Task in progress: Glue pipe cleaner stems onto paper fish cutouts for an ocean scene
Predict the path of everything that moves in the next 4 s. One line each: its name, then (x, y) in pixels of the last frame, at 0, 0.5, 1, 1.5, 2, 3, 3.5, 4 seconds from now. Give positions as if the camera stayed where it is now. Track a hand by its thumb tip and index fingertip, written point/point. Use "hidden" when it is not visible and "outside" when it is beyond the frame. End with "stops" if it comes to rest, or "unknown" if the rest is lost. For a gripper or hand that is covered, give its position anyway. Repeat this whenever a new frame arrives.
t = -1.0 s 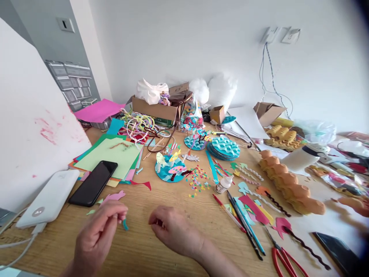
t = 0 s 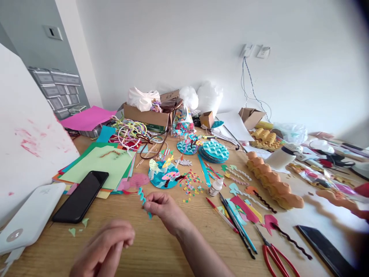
pink paper fish with teal twisted stem: (138, 187) (149, 187) (151, 183) (141, 192) (142, 196) (180, 187) (256, 177) (241, 189)
left hand: (122, 235)/(131, 236) (152, 202)/(152, 199) (154, 195)/(153, 196) (152, 199)/(152, 192) (155, 203)/(152, 200) (153, 211)/(154, 207) (159, 218)/(158, 215) (157, 220)/(157, 216)
right hand: (141, 208)/(144, 211) (152, 205)/(151, 210) (151, 207)/(152, 210) (152, 203)/(157, 204) (151, 206)/(154, 206) (174, 211)/(176, 211) (244, 195)/(245, 198) (247, 204)/(250, 210)

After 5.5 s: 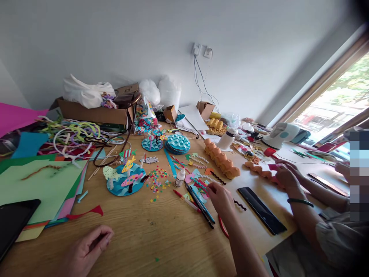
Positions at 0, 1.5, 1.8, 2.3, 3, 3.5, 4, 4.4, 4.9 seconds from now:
blue ocean disc decorated with standing fish: (126, 180) (126, 180) (126, 180) (124, 181) (122, 187) (123, 186) (122, 188) (123, 191) (131, 180)
left hand: (115, 237)/(113, 236) (108, 193)/(108, 183) (106, 184)/(106, 174) (107, 185)/(111, 174) (102, 201)/(105, 189) (105, 197)/(105, 185) (103, 192)/(102, 181) (106, 191)/(106, 183) (103, 183)/(103, 174)
right hand: (206, 188)/(205, 191) (144, 190)/(145, 183) (144, 189)/(146, 182) (145, 187)/(147, 180) (145, 185)/(148, 179) (145, 185)/(148, 178) (145, 189)/(148, 183) (141, 187)/(141, 187) (145, 184)/(146, 184)

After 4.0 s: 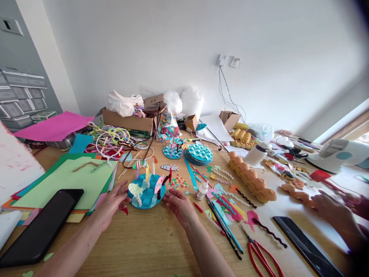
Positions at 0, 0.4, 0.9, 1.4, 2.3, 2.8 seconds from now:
blue ocean disc decorated with standing fish: (146, 192) (147, 194) (155, 185) (163, 164) (154, 153) hidden
left hand: (131, 192)/(130, 182) (134, 191)/(133, 184) (132, 184)/(131, 175) (137, 183)/(145, 175) (143, 217)/(157, 206) (146, 217)/(157, 213)
right hand: (167, 196)/(169, 191) (163, 193)/(163, 193) (167, 191)/(168, 191) (167, 173)/(171, 173) (159, 156)/(157, 157) unknown

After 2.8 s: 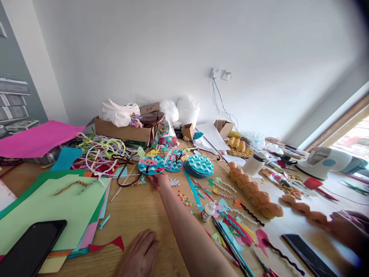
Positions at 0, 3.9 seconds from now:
left hand: (146, 252)/(159, 244) (197, 167)/(196, 163)

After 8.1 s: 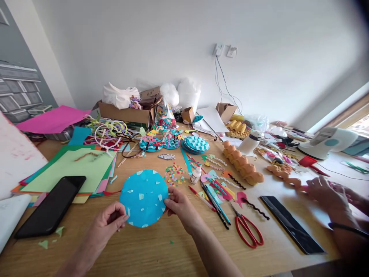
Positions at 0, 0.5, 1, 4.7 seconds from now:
blue paper circle with white patches: (144, 199) (141, 210) (142, 210) (155, 196)
left hand: (133, 217)/(124, 222) (149, 214)/(152, 208) (154, 205)/(157, 209) (175, 175)/(175, 177)
right hand: (163, 198)/(161, 195) (156, 206)/(156, 200) (162, 208)/(157, 199) (203, 145)/(201, 146)

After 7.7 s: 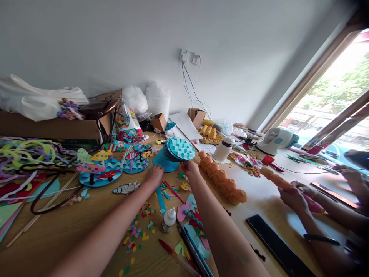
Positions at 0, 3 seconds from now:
stack of blue wavy paper discs: (180, 149) (173, 156)

